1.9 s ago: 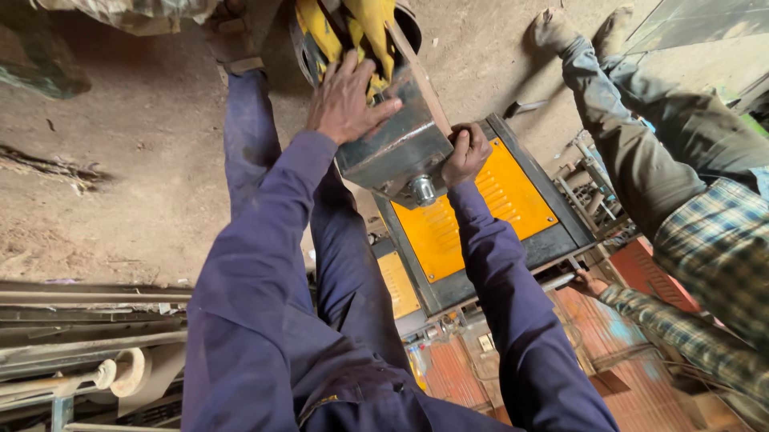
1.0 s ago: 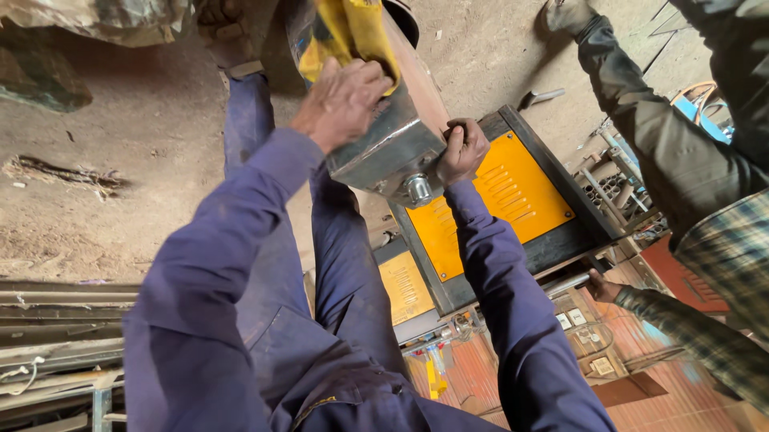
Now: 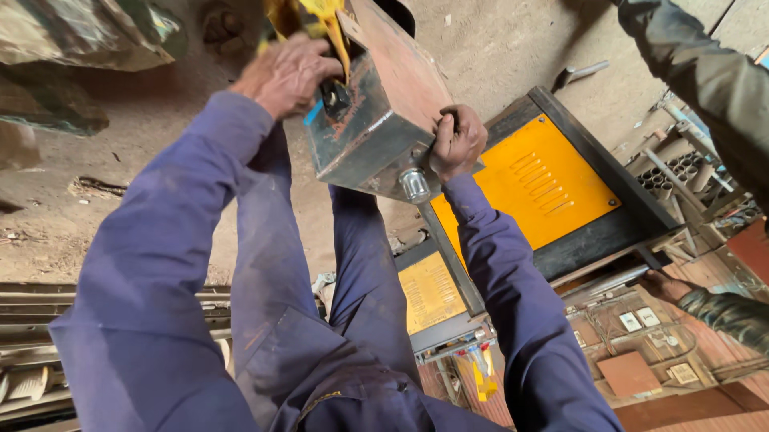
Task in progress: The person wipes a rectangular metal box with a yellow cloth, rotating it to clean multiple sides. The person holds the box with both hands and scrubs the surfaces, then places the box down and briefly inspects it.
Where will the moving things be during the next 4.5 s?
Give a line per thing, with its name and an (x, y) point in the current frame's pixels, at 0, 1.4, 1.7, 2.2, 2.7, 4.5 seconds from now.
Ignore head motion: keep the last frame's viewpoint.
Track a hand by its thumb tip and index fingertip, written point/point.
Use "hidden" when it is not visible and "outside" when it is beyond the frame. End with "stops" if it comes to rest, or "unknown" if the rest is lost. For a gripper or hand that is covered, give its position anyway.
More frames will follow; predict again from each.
rectangular metal box with chrome cap: (379, 106) (343, 47) outside stops
yellow cloth: (310, 24) (233, 93) (273, 134) (212, 136) (206, 133) (202, 133)
left hand: (321, 70)/(339, 67) (295, 130)/(288, 121) (291, 142)/(287, 132) (245, 149)/(243, 145) (245, 150)/(244, 141) (236, 153)/(233, 144)
right hand: (447, 113)/(444, 112) outside (431, 41)/(434, 45) (351, 198)/(355, 191) (329, 220)/(318, 211) outside

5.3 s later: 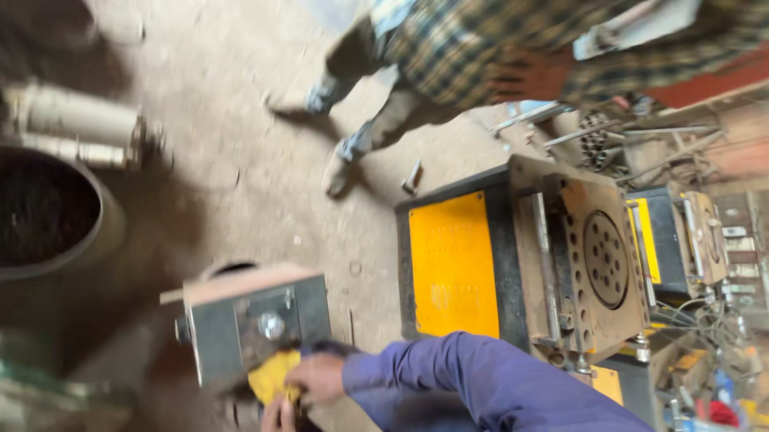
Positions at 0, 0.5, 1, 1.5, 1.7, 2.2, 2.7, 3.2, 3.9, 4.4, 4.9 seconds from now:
rectangular metal box with chrome cap: (252, 324) (252, 324) (252, 324) (275, 164) (266, 160) (270, 160) (274, 158) (281, 161) (290, 159) stops
yellow cloth: (276, 377) (316, 271) (286, 261) (160, 157) (164, 159) (154, 189) (188, 147) (187, 117) (191, 102) (184, 107) (188, 120)
left hand: (282, 371)/(279, 368) (316, 294)/(308, 281) (261, 264)/(260, 264) (220, 131)/(213, 129) (212, 162)/(203, 160) (176, 172)/(168, 163) (226, 166)/(227, 164) (232, 128)/(232, 131) (177, 104)/(181, 110) (217, 127)/(222, 121) (209, 136)/(209, 130)
right hand: (303, 399)/(286, 382) (354, 304)/(353, 294) (323, 272)/(311, 261) (272, 99)/(280, 115) (272, 98)/(283, 113) (277, 103)/(285, 114) (286, 105)/(291, 116) (287, 105)/(290, 115) (278, 101)/(282, 107) (276, 102)/(281, 107) (290, 104)/(293, 111)

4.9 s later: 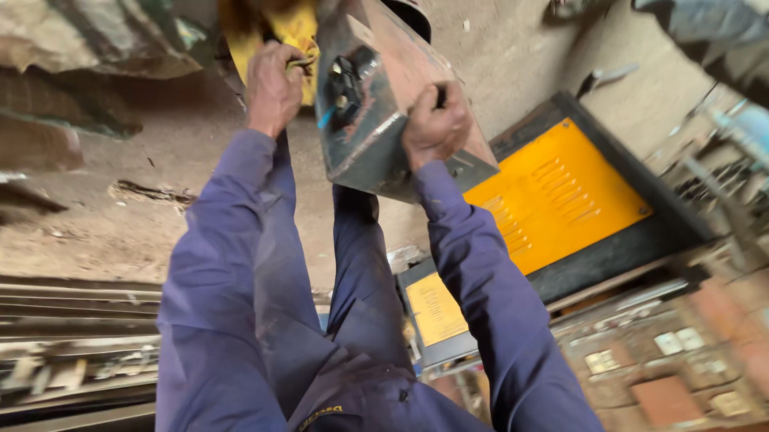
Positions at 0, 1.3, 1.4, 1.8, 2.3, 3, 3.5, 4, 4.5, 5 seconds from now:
rectangular metal box with chrome cap: (394, 102) (385, 111) (384, 112) (389, 111) (389, 118) (384, 124) (372, 117) (378, 100) (431, 102) (451, 99)
yellow cloth: (276, 38) (278, 70) (273, 82) (296, 67) (302, 54) (316, 58) (283, 87) (242, 130) (366, 55) (390, 32)
left hand: (302, 70)/(303, 60) (318, 108)/(333, 100) (315, 114)/(328, 103) (331, 94)/(344, 88) (350, 87)/(355, 88) (346, 92)/(342, 103) (349, 119)/(345, 115) (273, 124)/(272, 122) (417, 93)/(407, 92) (403, 65)/(389, 75)
right hand: (431, 86)/(430, 90) (459, 109)/(448, 111) (460, 111)/(448, 112) (466, 112)/(453, 116) (466, 119)/(454, 122) (456, 119)/(445, 120) (442, 107)/(433, 109) (454, 90)/(447, 92) (460, 75)/(457, 79) (528, 120)/(525, 115)

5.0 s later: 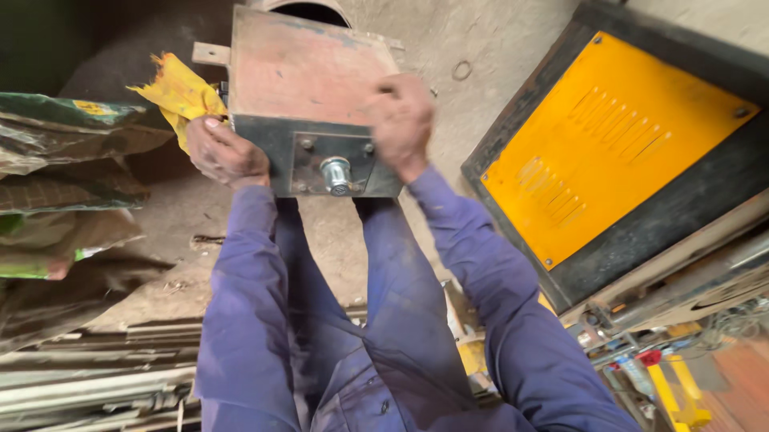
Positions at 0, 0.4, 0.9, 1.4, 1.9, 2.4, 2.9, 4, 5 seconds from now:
rectangular metal box with chrome cap: (315, 106) (334, 93) (336, 99) (334, 94) (324, 94) (330, 91) (323, 96) (338, 104) (335, 117)
yellow cloth: (180, 96) (196, 79) (202, 82) (199, 79) (185, 78) (192, 78) (189, 95) (208, 98) (203, 105)
left hand: (210, 117)/(219, 124) (211, 114)/(209, 113) (218, 110)/(225, 114) (216, 112)/(223, 116) (212, 111)/(218, 105) (217, 106)/(224, 108) (220, 115)/(227, 117) (233, 123)/(239, 124) (230, 136)/(235, 138)
right hand: (378, 100)/(377, 93) (433, 104)/(429, 107) (437, 105)/(432, 106) (434, 104)/(429, 104) (431, 100)/(425, 98) (431, 99)/(424, 99) (429, 101)/(424, 101) (437, 113)/(431, 112) (430, 124)/(425, 128)

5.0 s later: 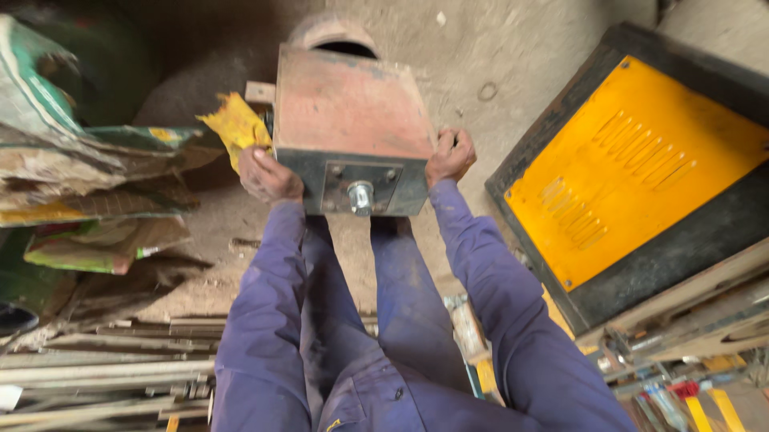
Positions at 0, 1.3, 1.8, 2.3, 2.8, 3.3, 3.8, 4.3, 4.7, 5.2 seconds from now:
rectangular metal box with chrome cap: (353, 132) (347, 194) (344, 200) (352, 183) (360, 179) (358, 188) (355, 187) (348, 174) stops
yellow cloth: (237, 126) (241, 187) (237, 192) (239, 169) (253, 169) (256, 198) (256, 206) (285, 196) (291, 207) (338, 184)
left hand: (259, 152)/(264, 154) (255, 192)/(260, 196) (252, 195)/(256, 197) (264, 156)/(265, 152) (277, 146)/(271, 138) (290, 171)/(278, 168) (285, 176)/(278, 169) (300, 199)/(294, 193) (319, 191)/(312, 195) (318, 172)/(311, 173)
right hand: (447, 135)/(443, 139) (426, 157)/(426, 163) (418, 166)/(418, 170) (418, 154)/(413, 153) (419, 179)/(419, 170) (435, 176)/(429, 172) (432, 173)/(429, 166) (431, 168)/(428, 161) (433, 171)/(429, 163) (430, 175)/(427, 167)

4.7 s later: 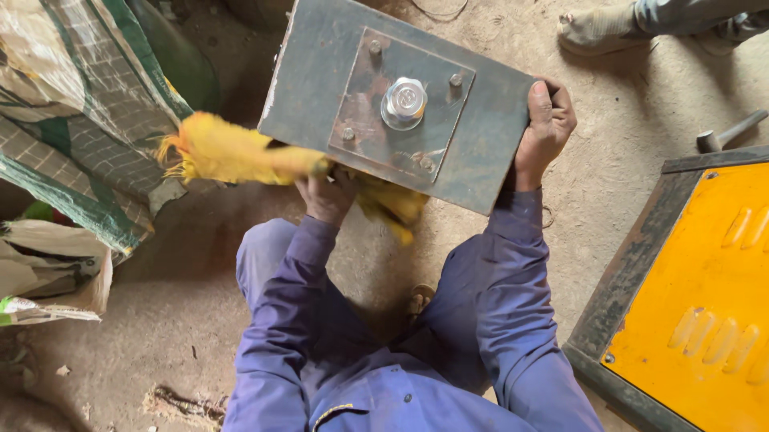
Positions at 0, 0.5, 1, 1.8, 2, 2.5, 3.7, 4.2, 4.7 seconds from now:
rectangular metal box with chrome cap: (399, 106) (397, 101) (401, 104) (401, 105) (401, 101) (408, 96) (373, 87) (364, 88) (366, 84)
yellow cloth: (282, 166) (362, 188) (315, 182) (307, 171) (334, 179) (385, 202) (376, 197) (383, 187) hidden
left hand: (337, 160)/(325, 153) (341, 155)/(332, 152) (360, 169)/(350, 160) (351, 165)/(335, 168) (386, 181)/(358, 179) (456, 196)/(446, 205) (411, 205)/(413, 194) (412, 233)/(409, 224) (409, 220)/(409, 204)
right hand: (542, 86)/(533, 83) (541, 80)/(533, 76) (541, 78)/(535, 74) (545, 82)/(537, 78) (545, 80)/(537, 74) (548, 78)/(540, 70) (509, 79)/(498, 75) stops

